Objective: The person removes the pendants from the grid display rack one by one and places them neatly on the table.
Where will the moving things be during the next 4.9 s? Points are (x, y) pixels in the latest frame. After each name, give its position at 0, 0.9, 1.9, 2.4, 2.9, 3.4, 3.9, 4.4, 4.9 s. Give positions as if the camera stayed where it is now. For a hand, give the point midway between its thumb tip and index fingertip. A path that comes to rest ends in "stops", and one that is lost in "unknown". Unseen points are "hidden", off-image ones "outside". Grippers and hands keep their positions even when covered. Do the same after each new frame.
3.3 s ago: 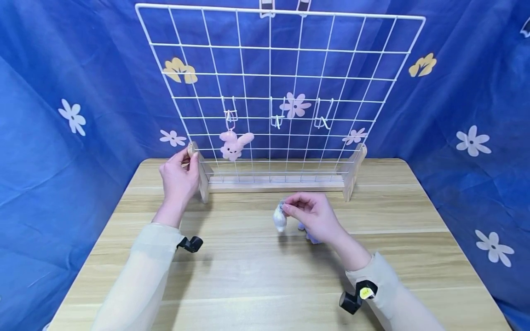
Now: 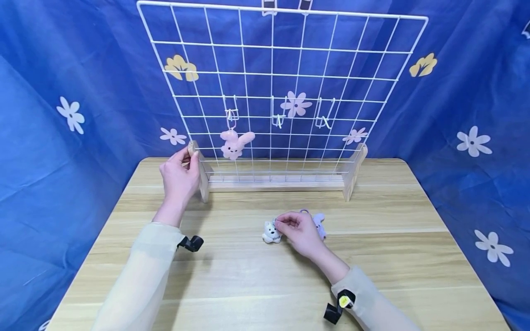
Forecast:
right hand: (261, 224) (259, 217) (259, 211) (259, 207) (255, 196) (250, 172) (241, 150) (231, 138) (225, 129)

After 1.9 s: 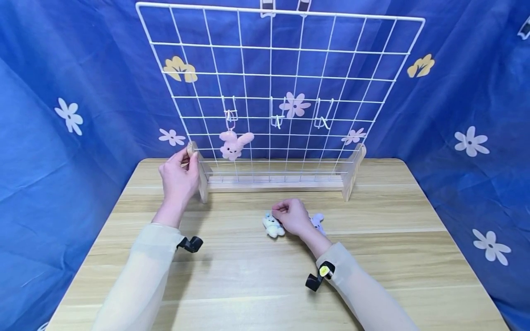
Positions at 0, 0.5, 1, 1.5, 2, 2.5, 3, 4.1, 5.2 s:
right hand: (258, 212) (258, 208) (254, 196) (249, 173) (240, 151) (230, 139) (224, 130) (215, 123) (216, 119)

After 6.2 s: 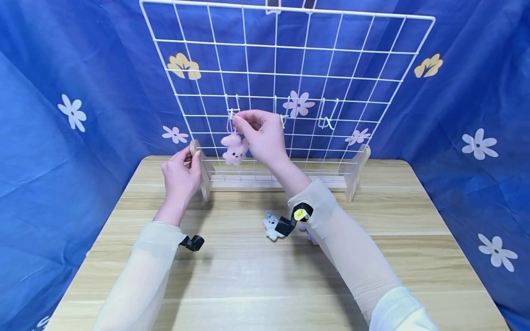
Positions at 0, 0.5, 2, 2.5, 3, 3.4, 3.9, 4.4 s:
pink plush bunny pendant: (235, 150) (234, 153) (239, 190) (241, 200) (243, 212) (240, 219) (237, 230) (236, 238)
right hand: (220, 118) (218, 123) (221, 164) (224, 177) (225, 192) (221, 202) (219, 213) (218, 224)

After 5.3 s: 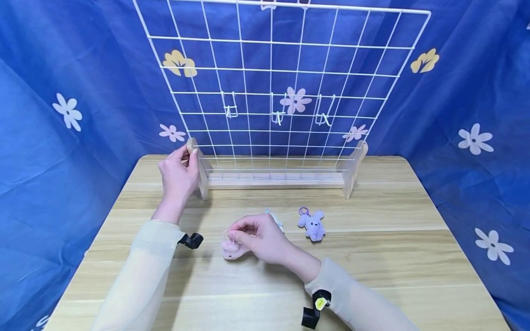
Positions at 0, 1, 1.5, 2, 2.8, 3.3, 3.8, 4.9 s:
pink plush bunny pendant: (234, 247) (232, 250) (231, 247) (230, 242) (228, 239) stops
right hand: (215, 236) (212, 229) (210, 220) (210, 214) (208, 208) (207, 207) (211, 206) (215, 199)

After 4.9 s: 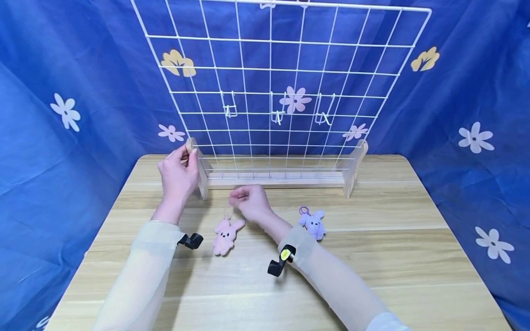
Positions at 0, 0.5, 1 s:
right hand: (215, 199) (223, 193) (234, 190)

